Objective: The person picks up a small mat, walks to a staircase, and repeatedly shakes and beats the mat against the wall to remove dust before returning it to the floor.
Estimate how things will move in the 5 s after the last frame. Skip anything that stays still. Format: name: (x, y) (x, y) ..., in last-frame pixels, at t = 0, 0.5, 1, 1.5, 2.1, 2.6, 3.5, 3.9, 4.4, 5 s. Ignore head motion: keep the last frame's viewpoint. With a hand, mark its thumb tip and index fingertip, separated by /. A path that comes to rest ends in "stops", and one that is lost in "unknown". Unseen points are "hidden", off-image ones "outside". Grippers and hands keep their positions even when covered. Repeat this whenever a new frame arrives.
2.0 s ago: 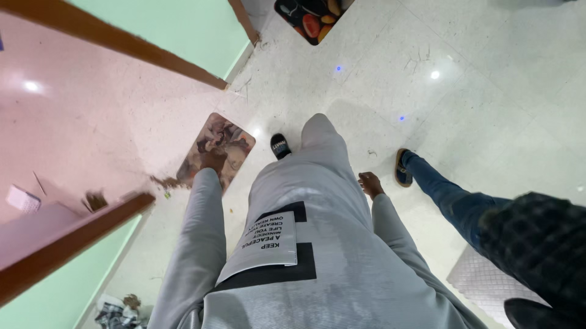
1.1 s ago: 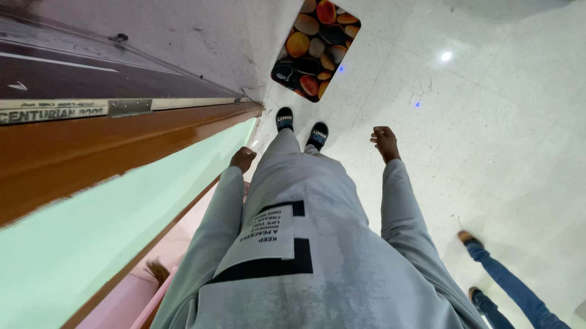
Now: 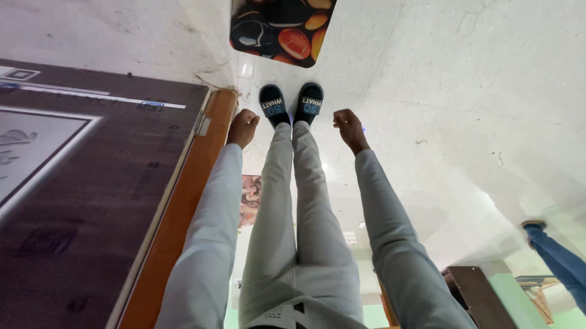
small pebble-print mat: (284, 16) (282, 39) (285, 26) (302, 92) (362, 238) (417, 305) outside outside outside outside
left hand: (259, 117)/(254, 118) (245, 55)/(234, 62) (258, 44)/(257, 44) (292, 112)/(296, 112) (340, 234)/(340, 231) (437, 328)/(437, 322) outside outside outside outside
right hand: (336, 115)/(335, 116) (315, 66)/(315, 71) (318, 61)/(319, 65) (321, 129)/(321, 131) (398, 249)/(393, 248) (383, 308)/(381, 302) outside outside outside outside

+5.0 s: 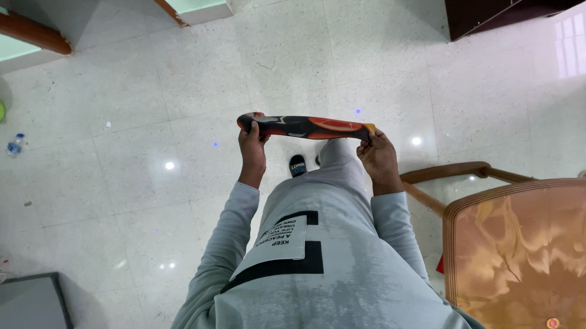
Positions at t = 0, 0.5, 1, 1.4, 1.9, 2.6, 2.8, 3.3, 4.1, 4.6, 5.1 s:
small pebble-print mat: (305, 127) outside outside outside outside outside outside outside outside outside outside
left hand: (253, 123)/(258, 119) outside outside outside outside outside outside outside outside outside outside
right hand: (374, 130)/(370, 128) outside outside outside outside outside outside outside outside outside outside

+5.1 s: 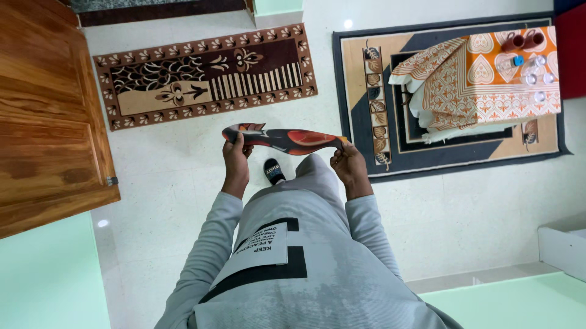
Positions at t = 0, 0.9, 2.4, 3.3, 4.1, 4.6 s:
small pebble-print mat: (282, 140) (245, 52) outside outside outside outside
left hand: (239, 134)/(244, 135) (192, 76)/(198, 78) outside outside outside outside
right hand: (346, 143)/(343, 141) (299, 19)/(295, 17) outside outside outside outside

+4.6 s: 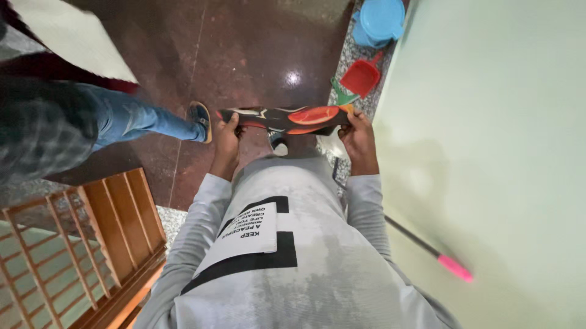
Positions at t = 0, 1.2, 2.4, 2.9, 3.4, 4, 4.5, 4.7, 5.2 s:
small pebble-print mat: (286, 119) outside outside outside outside outside outside outside outside
left hand: (235, 114)/(239, 119) outside outside outside outside outside outside outside outside
right hand: (351, 113)/(350, 110) outside outside outside outside outside outside outside outside

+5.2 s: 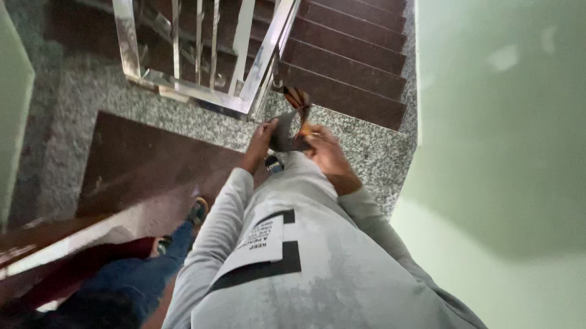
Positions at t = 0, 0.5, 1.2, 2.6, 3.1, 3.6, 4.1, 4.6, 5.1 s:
small pebble-print mat: (291, 123) (246, 125) (129, 143) outside outside (2, 0) outside (10, 15) outside
left hand: (275, 123)/(272, 123) (241, 125)/(246, 132) (115, 159)/(123, 158) outside outside outside outside outside outside
right hand: (310, 135)/(309, 129) (242, 129)/(242, 127) (115, 129)/(118, 124) outside outside outside outside outside outside

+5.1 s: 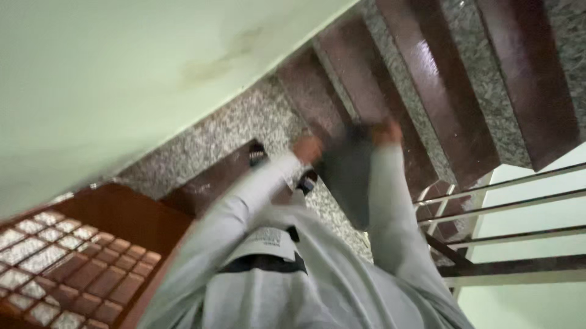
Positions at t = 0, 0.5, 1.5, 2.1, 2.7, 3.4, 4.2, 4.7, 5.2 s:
small pebble-print mat: (346, 169) (237, 67) (328, 143) (358, 143) (364, 198) (217, 45) (361, 215) (218, 32) (313, 139)
left hand: (315, 143)/(312, 141) (207, 103)/(200, 108) (342, 111)/(341, 117) (330, 143)/(334, 137) (333, 200)/(329, 214) (154, 60)/(159, 48) (337, 209)/(338, 211) (141, 62)/(153, 47) (283, 158)/(289, 163)

